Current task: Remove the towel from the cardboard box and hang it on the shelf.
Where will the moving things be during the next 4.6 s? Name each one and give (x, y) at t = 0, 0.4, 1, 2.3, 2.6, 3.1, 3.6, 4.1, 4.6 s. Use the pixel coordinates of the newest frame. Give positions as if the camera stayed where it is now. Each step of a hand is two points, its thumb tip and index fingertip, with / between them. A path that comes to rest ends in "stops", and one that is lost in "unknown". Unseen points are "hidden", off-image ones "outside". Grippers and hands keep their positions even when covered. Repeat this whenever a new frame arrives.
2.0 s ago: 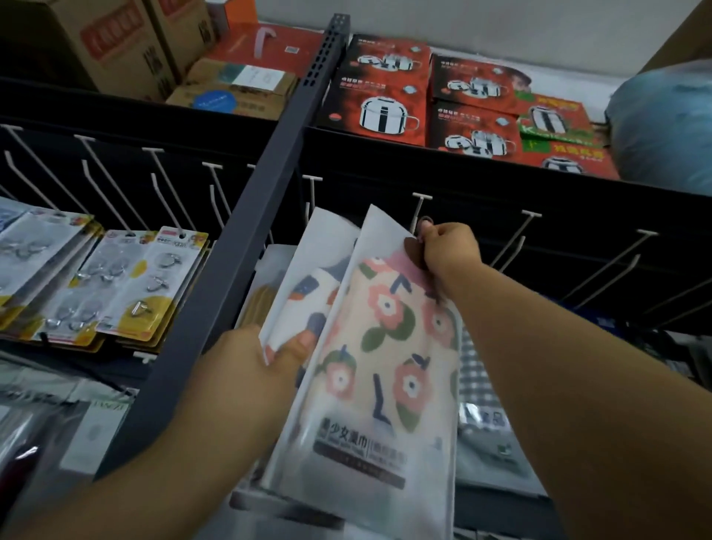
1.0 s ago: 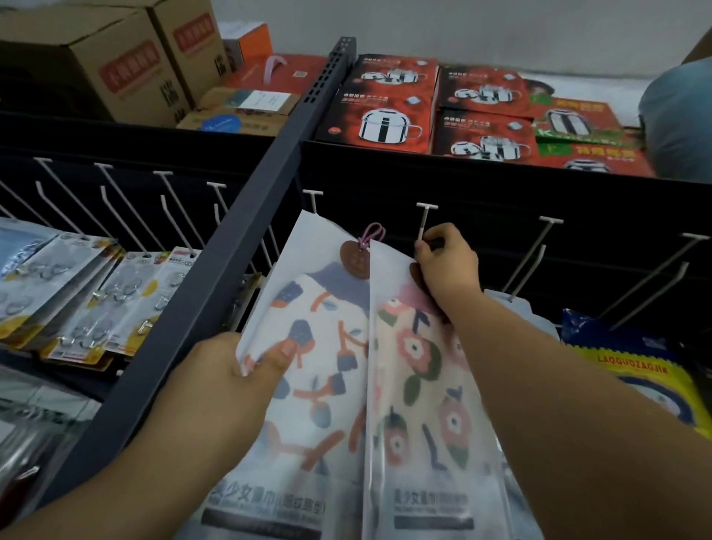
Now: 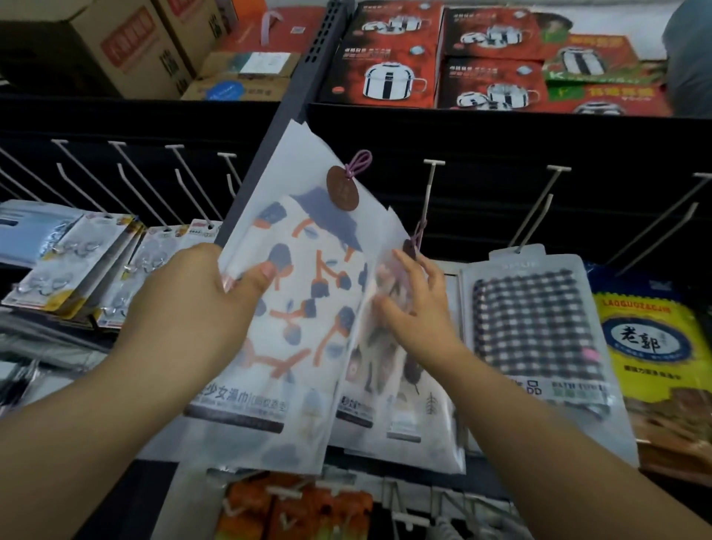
pink floral bath towel pack: (380, 340) (414, 368) (415, 375) (384, 359) hidden hidden hidden hidden hidden
blue and orange patterned bath towel pack: (291, 306) (280, 312) (314, 294) (478, 339) (384, 322) (401, 329) (410, 347) (407, 367) (442, 371)
blue and orange patterned bath towel pack: hidden hidden hidden (295, 260) (287, 278) (288, 282) (290, 280) (290, 275) (363, 277)
left hand: (271, 253)/(256, 282) (257, 261)/(238, 291) (297, 258)/(280, 283) (256, 220)/(242, 246) (258, 225)/(242, 249) (258, 225)/(248, 249) (260, 228)/(250, 249) (262, 225)/(255, 249) (318, 249)/(313, 271)
right hand: (375, 288)/(388, 247) (370, 332)/(391, 293) (418, 285)/(416, 280) (444, 189)/(434, 212) (424, 187)/(418, 211) (422, 201)/(421, 223) (423, 233)/(434, 213) (412, 296)/(423, 272) (445, 144)/(434, 153)

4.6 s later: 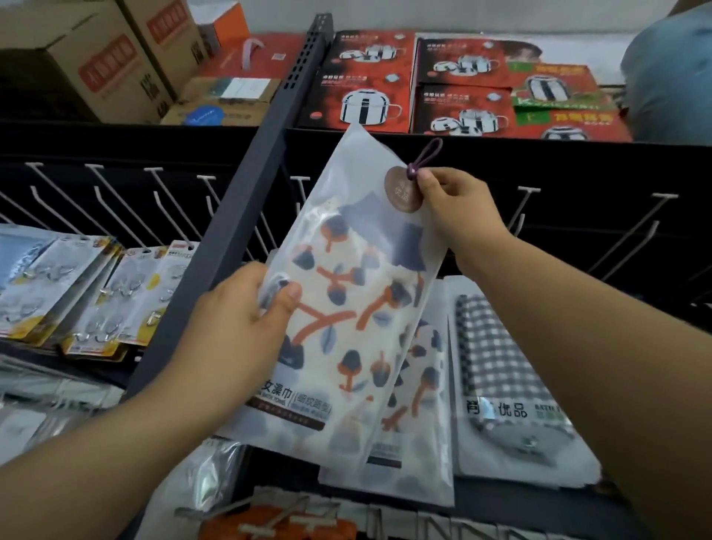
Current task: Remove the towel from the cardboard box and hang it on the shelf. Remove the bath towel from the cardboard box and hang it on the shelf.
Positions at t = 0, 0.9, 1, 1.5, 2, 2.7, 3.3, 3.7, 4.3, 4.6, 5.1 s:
blue and orange patterned bath towel pack: (339, 301) (379, 360) (374, 349) (402, 343) (392, 342) (389, 380) (392, 391) (387, 390) hidden hidden hidden
left hand: (292, 275)/(288, 296) (263, 329)/(253, 344) (262, 332)/(253, 347) (259, 329)/(262, 337) (263, 335)/(266, 340) (260, 335)/(263, 338) (255, 333)/(262, 336) (286, 335)/(293, 331) unknown
right hand: (419, 169)/(409, 177) (408, 222)/(402, 244) (407, 213)/(399, 233) (409, 212)/(399, 231) (410, 216)/(403, 233) (403, 239)/(402, 259) (381, 309)/(400, 273) (435, 332)/(442, 309) unknown

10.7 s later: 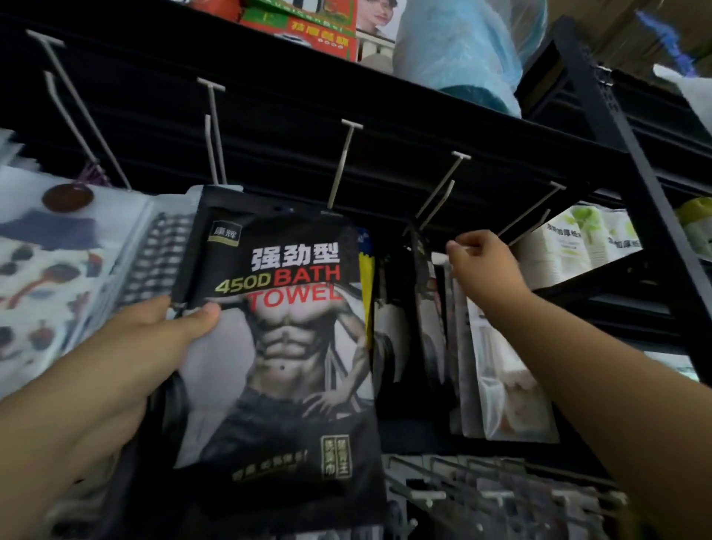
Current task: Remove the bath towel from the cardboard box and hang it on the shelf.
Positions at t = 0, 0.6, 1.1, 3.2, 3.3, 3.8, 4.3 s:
black bath towel pack: (278, 356) (437, 301) (457, 281) hidden hidden hidden hidden
left hand: (223, 294)/(226, 303) (318, 319)/(295, 313) (265, 367)/(272, 347) unknown
right hand: (449, 238)/(456, 241) (463, 269)/(457, 269) (477, 256)/(473, 260) unknown

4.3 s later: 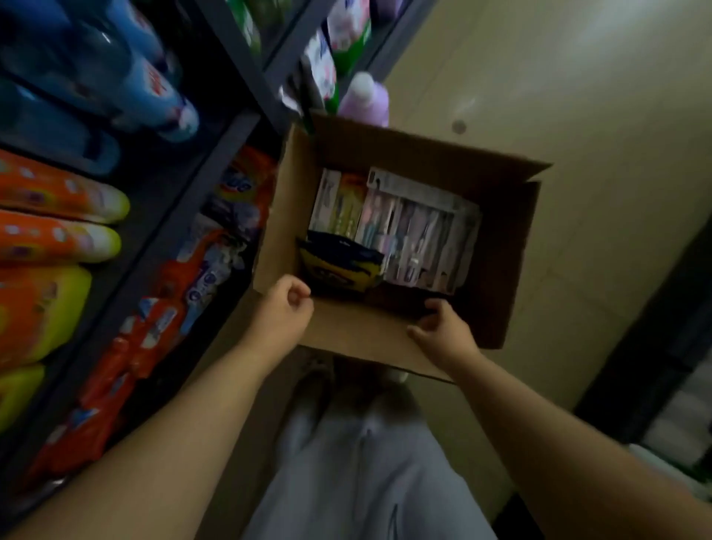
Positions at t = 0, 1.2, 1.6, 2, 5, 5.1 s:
yellow and blue bath towel pack: (337, 267) (377, 208) hidden hidden hidden hidden
left hand: (308, 296)/(310, 294) (320, 240)/(275, 183) unknown
right hand: (405, 323)/(425, 299) (439, 163)/(431, 156) unknown

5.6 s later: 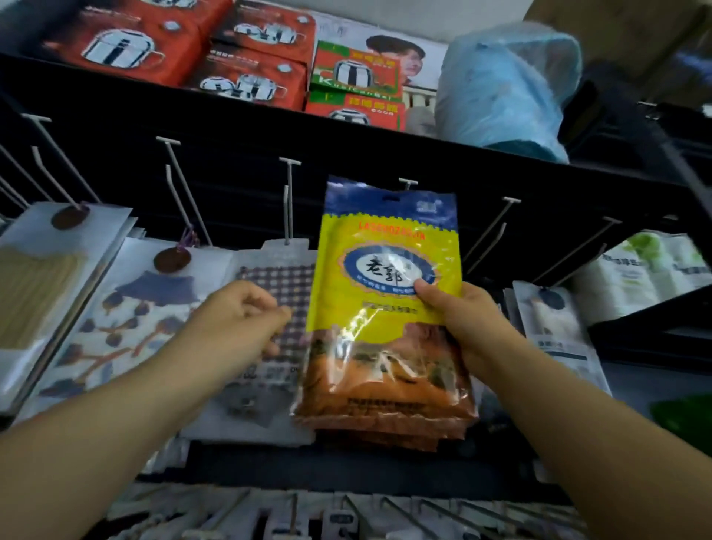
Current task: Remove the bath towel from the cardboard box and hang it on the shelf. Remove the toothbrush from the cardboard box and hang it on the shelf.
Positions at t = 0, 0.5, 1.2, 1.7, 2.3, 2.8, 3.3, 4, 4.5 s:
yellow and blue bath towel pack: (387, 306) (397, 301) (390, 337) (382, 343) (402, 373) hidden hidden hidden hidden
left hand: (288, 305)/(282, 312) (255, 345)/(259, 342) (252, 358)/(257, 357) (241, 381)/(246, 381) (313, 425)/(313, 428) unknown
right hand: (410, 285)/(409, 287) (419, 276)/(426, 283) (404, 307)/(417, 313) (409, 325)/(440, 316) (573, 416)/(579, 379) unknown

